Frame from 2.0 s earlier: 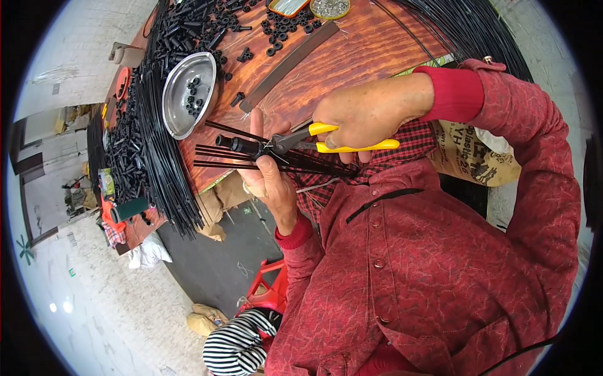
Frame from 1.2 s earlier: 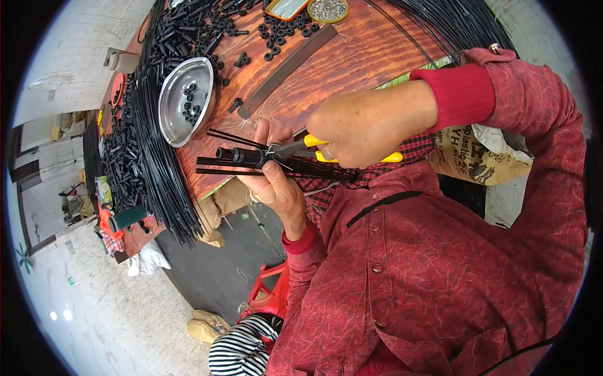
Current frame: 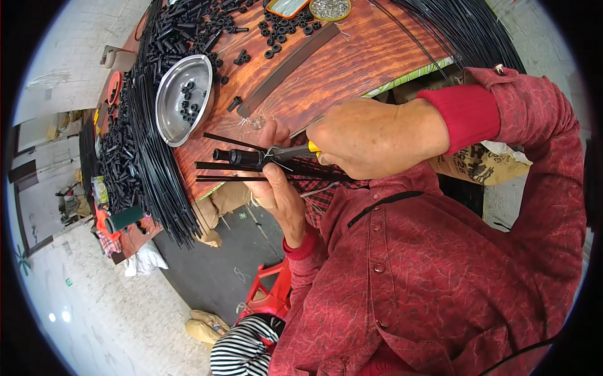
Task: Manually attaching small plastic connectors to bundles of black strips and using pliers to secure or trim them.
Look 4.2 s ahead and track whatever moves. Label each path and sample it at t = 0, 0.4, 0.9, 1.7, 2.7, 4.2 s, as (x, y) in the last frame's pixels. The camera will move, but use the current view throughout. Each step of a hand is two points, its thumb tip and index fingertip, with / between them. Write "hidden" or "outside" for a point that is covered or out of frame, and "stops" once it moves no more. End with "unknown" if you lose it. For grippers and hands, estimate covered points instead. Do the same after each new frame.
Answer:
bundle of black ribs wired to a plastic hub: (269, 164) (266, 167) (266, 166) (266, 164) (261, 169) (254, 167)
right hand: (332, 165)/(343, 151) (334, 162)/(337, 149) (337, 162)/(340, 154) (333, 158)/(332, 148) (315, 167)/(322, 148) (302, 165)/(308, 155)

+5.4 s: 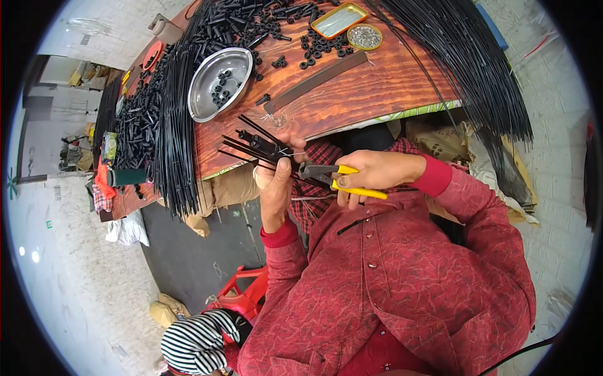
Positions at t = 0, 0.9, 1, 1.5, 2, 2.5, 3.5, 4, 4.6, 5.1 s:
yellow-handled end-cutting pliers: (337, 177) (307, 109) (305, 110) (306, 101) (312, 115) (311, 116) (354, 114) stops
bundle of black ribs wired to a plastic hub: (278, 158) (289, 162) (287, 159) (293, 149) (295, 151) (296, 152) (300, 149) (303, 148) stops
left hand: (288, 162)/(284, 136) (302, 164)/(287, 115) (297, 165)/(281, 113) (286, 148)/(283, 117) (288, 151)/(287, 130) (296, 155)/(291, 134) (303, 147)/(296, 125) (309, 145)/(304, 123) stops
right hand: (336, 184)/(339, 191) (298, 141)/(295, 135) (293, 144)/(288, 134) (293, 129)/(292, 125) (302, 146)/(305, 137) (301, 151)/(307, 140) (355, 125)/(343, 116) (372, 113)/(351, 103) (372, 113)/(363, 101) (358, 124)/(363, 120)

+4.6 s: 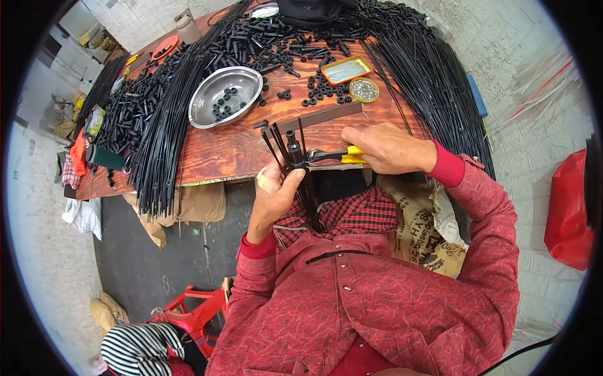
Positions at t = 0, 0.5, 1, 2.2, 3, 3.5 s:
yellow-handled end-cutting pliers: (347, 155) (347, 156) (352, 148) (343, 140) (318, 126) (347, 151)
right hand: (361, 155)/(356, 144) (349, 162)/(352, 160) (357, 159)/(356, 152) (344, 151)/(340, 145) (311, 140)/(320, 137) (364, 156)/(349, 152)

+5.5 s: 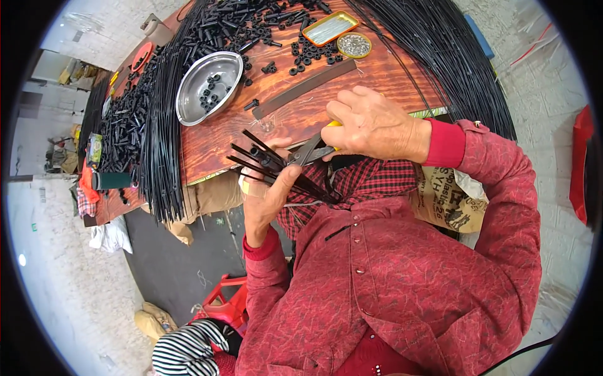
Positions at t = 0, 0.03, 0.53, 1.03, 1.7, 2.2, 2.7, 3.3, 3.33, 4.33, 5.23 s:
yellow-handled end-cutting pliers: (330, 137) (330, 138) (338, 163) (335, 169) (343, 167) (343, 169) (339, 165) (333, 155) (333, 154) (332, 159) (328, 161)
left hand: (297, 166)/(286, 143) (296, 167)/(285, 144) (295, 186)/(285, 160) (298, 175)/(280, 153) (294, 190)/(285, 164) (297, 188)/(288, 167) (294, 180)/(287, 162) (293, 177)/(286, 161) (293, 177)/(286, 160) (289, 178)/(282, 157) (287, 176)/(277, 150)
right hand: (337, 154)/(345, 135) (338, 154)/(346, 135) (338, 183)/(355, 158) (322, 170)/(356, 189) (330, 172)/(364, 184) (330, 172)/(362, 185) (329, 166)/(356, 184) (358, 168)/(347, 135) (358, 166)/(346, 133) (358, 168)/(358, 134) (342, 176)/(359, 169)

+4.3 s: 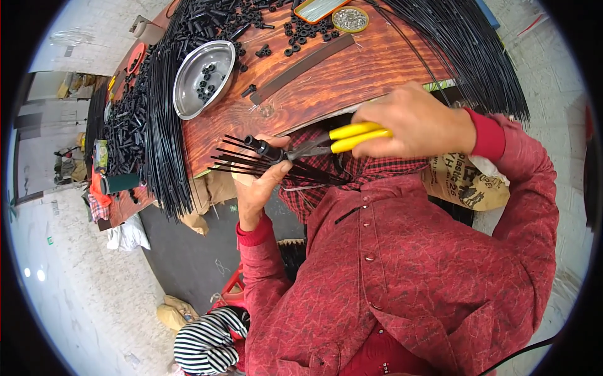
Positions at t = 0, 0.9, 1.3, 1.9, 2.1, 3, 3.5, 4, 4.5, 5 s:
yellow-handled end-cutting pliers: (333, 141) (331, 143) (333, 139) (291, 117) (293, 113) (321, 137) (321, 136) (338, 155) (328, 141) (333, 148)
right hand: (362, 150)/(359, 113) (346, 158)/(364, 149) (348, 158)/(368, 168) (301, 157)/(297, 147) (301, 151)/(299, 146) (350, 132)/(323, 127) (347, 129)/(322, 123) (356, 169)/(366, 174) (359, 155)/(346, 122) (356, 146)/(364, 151)

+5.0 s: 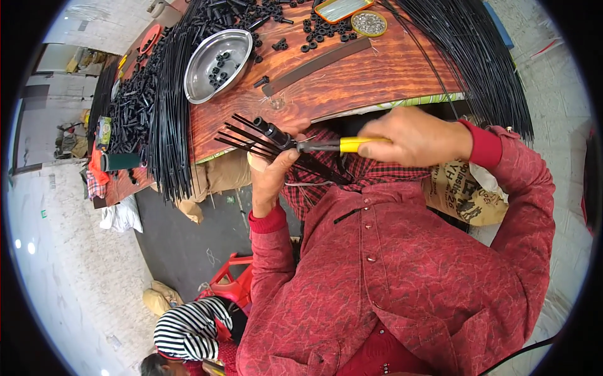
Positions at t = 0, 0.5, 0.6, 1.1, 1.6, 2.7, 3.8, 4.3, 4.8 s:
yellow-handled end-cutting pliers: (342, 145) (338, 131) (340, 139) (338, 136) (347, 155) (340, 142) (333, 136) (332, 146) (338, 127)
bundle of black ribs wired to a plastic hub: (285, 150) (284, 149) (284, 149) (284, 149) (287, 152) (285, 144) (282, 143) (281, 142) (280, 138)
left hand: (298, 152)/(294, 130) (297, 150)/(294, 132) (298, 149)/(295, 129) (296, 150)/(291, 130) (301, 159)/(304, 135) (287, 144)/(290, 119) (283, 144)/(288, 118) (280, 140)/(284, 119) (276, 137)/(287, 113)
right hand: (365, 145)/(371, 152) (369, 147)/(365, 113) (369, 146)/(374, 140) (370, 155)/(363, 118) (362, 134)/(372, 186) (359, 151)/(355, 156) (355, 144)/(343, 146) (343, 151)/(345, 167) (355, 136)/(348, 142)

